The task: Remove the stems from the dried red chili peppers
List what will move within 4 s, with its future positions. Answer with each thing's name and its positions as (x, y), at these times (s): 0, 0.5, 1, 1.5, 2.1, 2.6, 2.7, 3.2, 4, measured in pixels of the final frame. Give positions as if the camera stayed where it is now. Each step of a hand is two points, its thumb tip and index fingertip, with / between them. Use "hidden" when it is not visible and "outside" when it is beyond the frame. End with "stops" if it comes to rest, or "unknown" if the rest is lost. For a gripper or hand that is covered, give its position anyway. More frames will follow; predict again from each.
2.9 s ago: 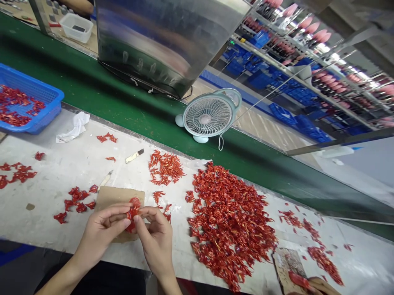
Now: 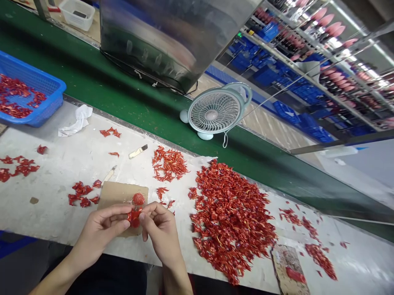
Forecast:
rounded red piece: (132, 216) (136, 215) (176, 208) hidden hidden hidden hidden hidden hidden
rounded red piece: hidden hidden hidden hidden (98, 183) (121, 213) (121, 217) (116, 217) (115, 217)
slender red piece: hidden hidden hidden hidden hidden hidden (164, 205) (153, 213) (147, 205)
left hand: (129, 220)/(131, 209) (132, 220)/(134, 211) (171, 259)/(180, 241) unknown
right hand: (140, 211)/(141, 217) (140, 215)/(141, 216) (177, 208)/(174, 206) (219, 220)/(222, 209) (174, 220)/(165, 213) (166, 213)/(159, 211) (166, 212)/(161, 210) (155, 212)/(153, 216) (148, 205)/(147, 208)

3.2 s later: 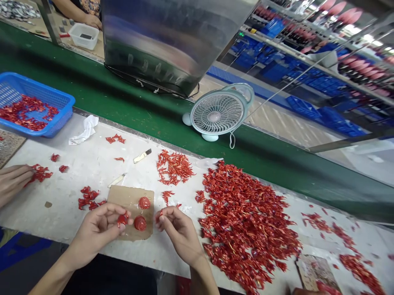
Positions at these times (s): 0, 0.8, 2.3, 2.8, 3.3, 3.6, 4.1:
rounded red piece: (122, 220) (122, 219) (140, 219) (140, 217) (142, 218) (172, 221) hidden
slender red piece: (159, 216) (152, 208) hidden hidden hidden hidden hidden
left hand: (125, 223)/(126, 217) (121, 217)/(124, 208) (137, 223)/(138, 215) (137, 221)/(138, 213) (139, 225)/(142, 217) (105, 197)/(107, 188) (89, 188)/(86, 182)
right hand: (161, 215)/(159, 220) (154, 208)/(152, 211) (145, 214)/(146, 219) (145, 215)/(143, 217) (145, 219)/(147, 219) (176, 222)/(185, 215) (204, 222)/(204, 218)

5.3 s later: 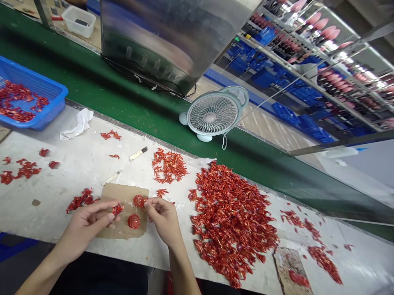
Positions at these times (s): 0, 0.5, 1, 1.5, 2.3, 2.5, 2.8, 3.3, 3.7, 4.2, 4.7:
rounded red piece: (117, 210) (134, 213) (136, 213) (139, 212) hidden hidden hidden hidden hidden hidden hidden
slender red piece: (143, 202) (141, 213) hidden hidden hidden hidden hidden hidden hidden hidden hidden
rounded red piece: hidden hidden hidden hidden (83, 191) (87, 188) (99, 199) (114, 208) (114, 210) (119, 209) (132, 214)
slender red piece: hidden hidden hidden hidden (166, 220) (166, 220) (166, 219) (152, 207) (145, 204) (145, 205) (140, 212)
left hand: (115, 213)/(120, 202) (131, 217)/(134, 206) (133, 217)/(135, 207) (135, 217)/(137, 208) (87, 192)/(88, 190) (87, 189)/(86, 185) (97, 200)/(95, 195) (113, 212)/(114, 205) (114, 212)/(115, 207) (118, 212)/(121, 201) (130, 219)/(131, 210)
right hand: (145, 201)/(144, 206) (144, 210)/(143, 215) (142, 211)/(139, 213) (142, 213)/(143, 211) (223, 219)/(235, 220) (200, 219)/(202, 218) (165, 221)/(165, 222) (153, 206)/(152, 212) (147, 202)/(147, 209) (147, 202)/(148, 210) (141, 210)/(141, 216)

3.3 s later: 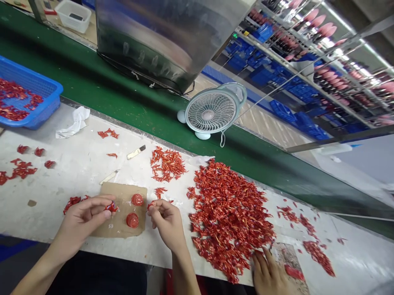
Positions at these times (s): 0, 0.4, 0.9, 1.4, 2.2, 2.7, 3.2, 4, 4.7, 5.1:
rounded red piece: (111, 207) (112, 209) (117, 208) (130, 214) (136, 213) hidden hidden hidden hidden hidden
slender red piece: (150, 206) (143, 203) (144, 204) (138, 211) hidden hidden hidden hidden hidden hidden
rounded red piece: hidden hidden hidden (94, 201) (94, 201) (95, 199) (93, 198) (110, 206) (114, 216) (113, 220)
slender red piece: hidden hidden hidden hidden hidden hidden hidden (169, 214) (152, 207) (143, 202)
left hand: (111, 211)/(112, 205) (112, 212)/(113, 207) (116, 212)/(119, 201) (128, 218)/(129, 209) (132, 221)/(135, 213) (96, 203)/(101, 195) (96, 203)/(99, 195) (107, 211)/(110, 201) (112, 222)/(119, 213) (111, 226)/(119, 216)
right hand: (151, 205)/(151, 211) (145, 201)/(146, 208) (146, 201)/(146, 209) (139, 209)/(139, 216) (137, 216)/(140, 216) (202, 213)/(210, 211) (185, 211)/(184, 207) (167, 217)/(171, 227) (153, 205)/(152, 210) (144, 200)/(145, 207)

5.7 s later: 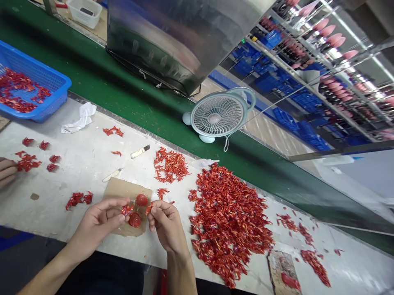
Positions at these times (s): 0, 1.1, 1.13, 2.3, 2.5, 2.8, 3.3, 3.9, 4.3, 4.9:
rounded red piece: (127, 211) (137, 214) (137, 214) hidden hidden hidden hidden hidden hidden hidden
rounded red piece: (88, 197) (88, 197) (88, 197) (104, 206) (105, 207) (108, 204) (113, 207) (131, 212) (133, 212) (137, 213)
slender red piece: hidden (173, 205) (173, 205) (172, 203) (173, 202) (155, 206) (145, 200) (141, 214) hidden hidden
left hand: (124, 214)/(127, 204) (131, 220)/(135, 213) (131, 221)/(135, 214) (97, 211)/(102, 209) (99, 209)/(105, 201) (105, 210)/(109, 196) (111, 211)/(114, 201) (131, 216)/(133, 206) (131, 218)/(133, 208) (132, 219)/(136, 213)
right hand: (151, 206)/(149, 212) (139, 217)/(141, 216) (139, 217)/(141, 216) (168, 204)/(169, 206) (173, 203)/(172, 208) (158, 205)/(159, 210) (146, 202)/(148, 206) (142, 211)/(144, 216) (139, 210)/(140, 216) (138, 214)/(142, 217)

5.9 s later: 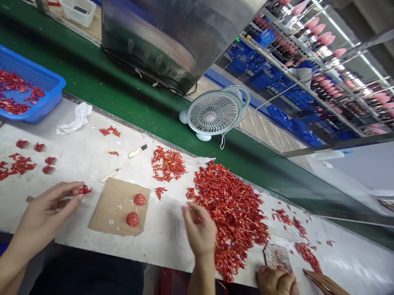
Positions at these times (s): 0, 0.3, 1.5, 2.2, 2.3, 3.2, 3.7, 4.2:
rounded red piece: (84, 189) (103, 209) (111, 204) (131, 214) (131, 214) (136, 213) (187, 207) hidden
slender red piece: hidden (158, 196) (143, 199) (138, 211) (137, 211) hidden hidden hidden
rounded red piece: hidden (67, 205) (67, 205) (67, 205) (67, 205) (67, 205) (67, 205) (78, 197)
left hand: (83, 196)/(82, 186) (103, 211)/(106, 203) (108, 209)/(111, 199) (128, 218)/(130, 211) (128, 219)/(130, 211) (131, 221)/(134, 213) (76, 212)/(85, 196) (72, 206)/(77, 196)
right hand: (187, 207)/(189, 205) (158, 198)/(155, 195) (144, 201)/(145, 206) (140, 209)/(140, 215) (139, 209)/(138, 215) (140, 214)/(141, 213) (190, 208)/(193, 209) (203, 208)/(207, 205)

